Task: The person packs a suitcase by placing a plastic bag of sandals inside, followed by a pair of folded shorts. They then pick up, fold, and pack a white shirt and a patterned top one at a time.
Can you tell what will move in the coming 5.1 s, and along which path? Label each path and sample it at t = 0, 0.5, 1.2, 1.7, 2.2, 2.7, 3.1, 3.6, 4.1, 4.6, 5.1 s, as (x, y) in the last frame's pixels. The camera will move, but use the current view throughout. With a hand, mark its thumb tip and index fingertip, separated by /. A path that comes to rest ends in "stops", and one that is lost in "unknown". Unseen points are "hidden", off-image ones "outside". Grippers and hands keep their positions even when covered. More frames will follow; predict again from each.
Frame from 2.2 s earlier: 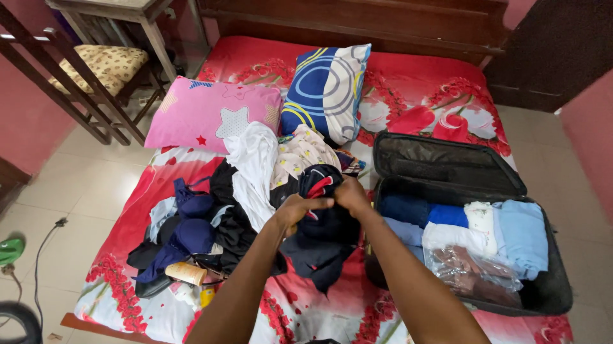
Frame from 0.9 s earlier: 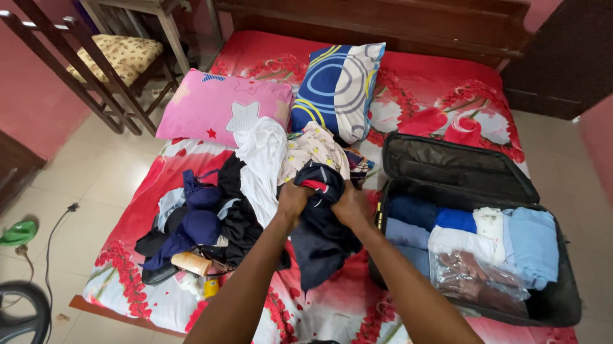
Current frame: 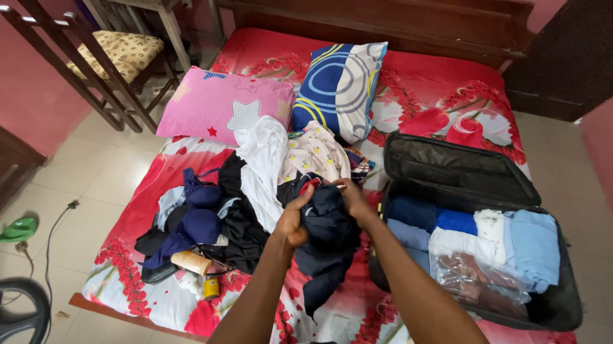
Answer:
navy track pants with red panels and white piping: (326, 234) (318, 219) (312, 198) (323, 202) (325, 206) (336, 188) (330, 202) (329, 201) (314, 214) (334, 215) (338, 220)
left hand: (311, 189)/(323, 191) (297, 177)/(308, 175) (284, 193)/(280, 199) (315, 196)/(312, 180) (314, 174)/(314, 175) (298, 170)/(298, 173) (313, 155)/(315, 168) (310, 167)/(303, 160) (305, 154)/(313, 160) (358, 170)/(364, 186) (329, 183)/(328, 185)
right hand: (336, 185)/(334, 185) (344, 187)/(344, 189) (425, 110)/(426, 109) (354, 156)/(352, 151) (342, 199)/(353, 159) (366, 140)/(358, 144) (350, 168)/(364, 152) (341, 176)/(347, 167) (343, 220)/(340, 208) (317, 189)/(309, 180) (314, 187)/(305, 176)

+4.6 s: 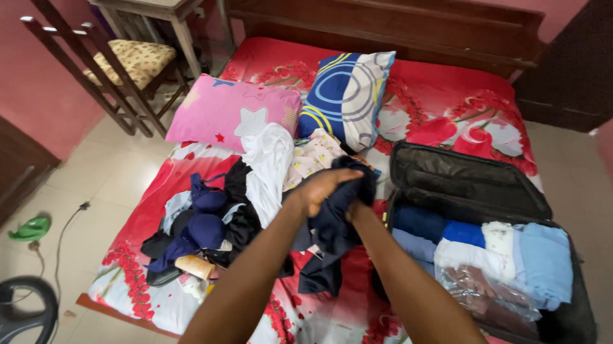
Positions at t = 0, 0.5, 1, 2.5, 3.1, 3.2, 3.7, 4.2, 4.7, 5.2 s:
navy track pants with red panels and white piping: (335, 218) (339, 223) (342, 226) (350, 234) (352, 226) (351, 225) (334, 222) (318, 204) (296, 206) (316, 198)
left hand: (358, 173)/(364, 189) (330, 187)/(329, 188) (341, 206)/(340, 197) (354, 212)/(358, 212) (347, 202)/(349, 193) (351, 205)/(356, 200) (327, 173)/(331, 186) (252, 193)/(257, 195) (268, 158)/(287, 170) (283, 149)/(289, 156)
right hand: (319, 193)/(310, 184) (315, 190)/(306, 179) (371, 236)/(362, 225) (335, 209)/(334, 202) (356, 222)/(352, 209) (360, 231)/(356, 217) (335, 215)/(331, 198) (372, 173)/(362, 171) (377, 188)/(379, 182) (369, 180)/(371, 171)

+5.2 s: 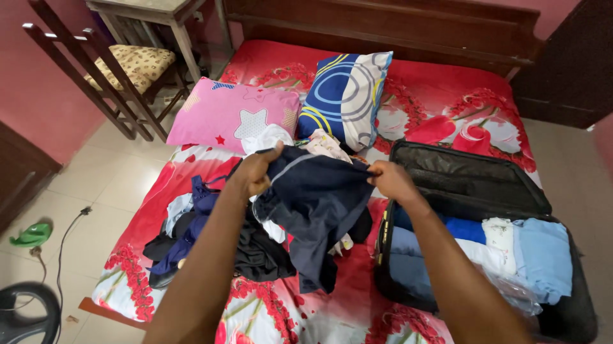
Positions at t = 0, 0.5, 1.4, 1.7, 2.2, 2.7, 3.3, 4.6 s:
navy track pants with red panels and white piping: (314, 199) (328, 191) (327, 191) (335, 171) (334, 185) (338, 159) (360, 164) (317, 210)
left hand: (281, 151)/(287, 158) (330, 217)/(323, 175) (279, 150)/(278, 132) (277, 118)/(292, 113) (315, 108)/(299, 116) (290, 121)/(294, 122) (304, 170)/(317, 169) (280, 153)/(274, 151)
right hand: (367, 181)/(369, 171) (361, 142)/(361, 128) (383, 161)/(381, 137) (439, 122)/(429, 108) (370, 114)/(391, 99) (375, 105)/(378, 76) (415, 97)/(404, 86) (369, 172)/(378, 139)

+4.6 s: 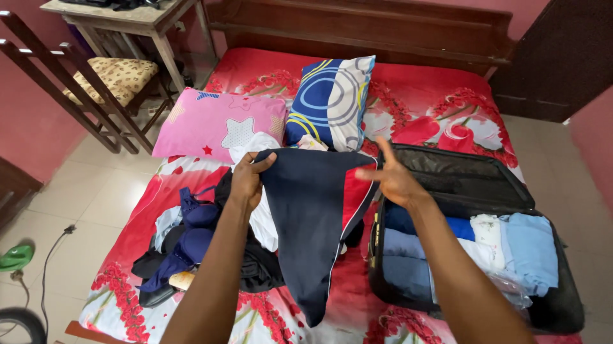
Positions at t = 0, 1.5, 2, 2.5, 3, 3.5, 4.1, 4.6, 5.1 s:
navy track pants with red panels and white piping: (311, 210) (328, 217) (339, 201) (335, 205) (331, 210) (318, 219) (324, 196) (316, 213) (290, 218)
left hand: (273, 155)/(268, 154) (332, 175)/(332, 174) (343, 197)/(322, 155) (316, 217)/(309, 181) (329, 189)/(329, 180) (331, 171)/(308, 157) (304, 177)/(301, 171) (316, 196)/(300, 189) (333, 197)/(318, 178)
right hand: (362, 171)/(370, 139) (352, 165)/(349, 159) (346, 153)/(349, 147) (365, 134)/(363, 132) (348, 155)/(365, 132) (327, 185)/(328, 177) (333, 170)/(319, 177) (324, 198)/(333, 193) (324, 197)/(329, 188)

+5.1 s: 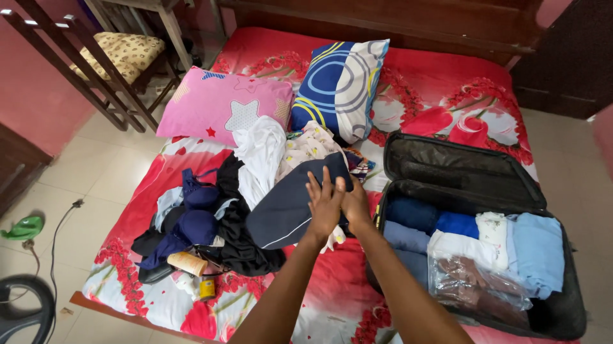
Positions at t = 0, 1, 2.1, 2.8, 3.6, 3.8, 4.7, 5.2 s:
navy track pants with red panels and white piping: (297, 203) (310, 203) (303, 208) (387, 222) (462, 221) (460, 214) (472, 219) (468, 220)
left hand: (342, 184)/(327, 163) (308, 189)/(295, 179) (302, 204)/(288, 191) (375, 205)/(370, 205) (443, 212)/(440, 204) (440, 208)/(438, 203) (459, 223)/(460, 207) (461, 232)/(458, 211)
right hand: (333, 183)/(338, 174) (315, 204)/(322, 184) (328, 211)/(321, 209) (410, 214)/(404, 212) (482, 219)/(490, 220) (482, 211)/(491, 211) (482, 220)/(485, 214) (475, 228)/(482, 217)

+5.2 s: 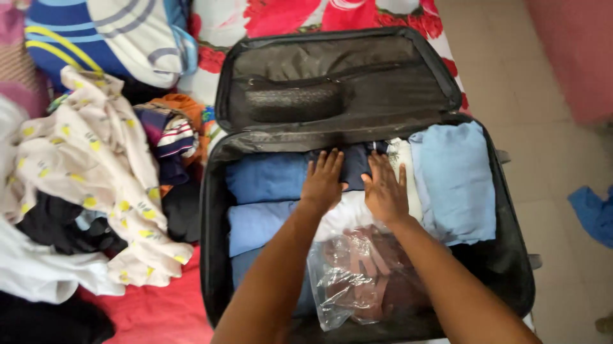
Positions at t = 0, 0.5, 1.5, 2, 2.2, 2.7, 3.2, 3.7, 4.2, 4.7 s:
white shirt: (24, 253) (24, 253) (24, 253) outside outside outside outside outside outside hidden
left hand: (350, 184)/(340, 151) (221, 248)/(219, 231) (44, 311)/(43, 302) outside outside unknown
right hand: (364, 176)/(372, 154) (247, 236)/(242, 226) (66, 281)/(61, 272) outside outside unknown

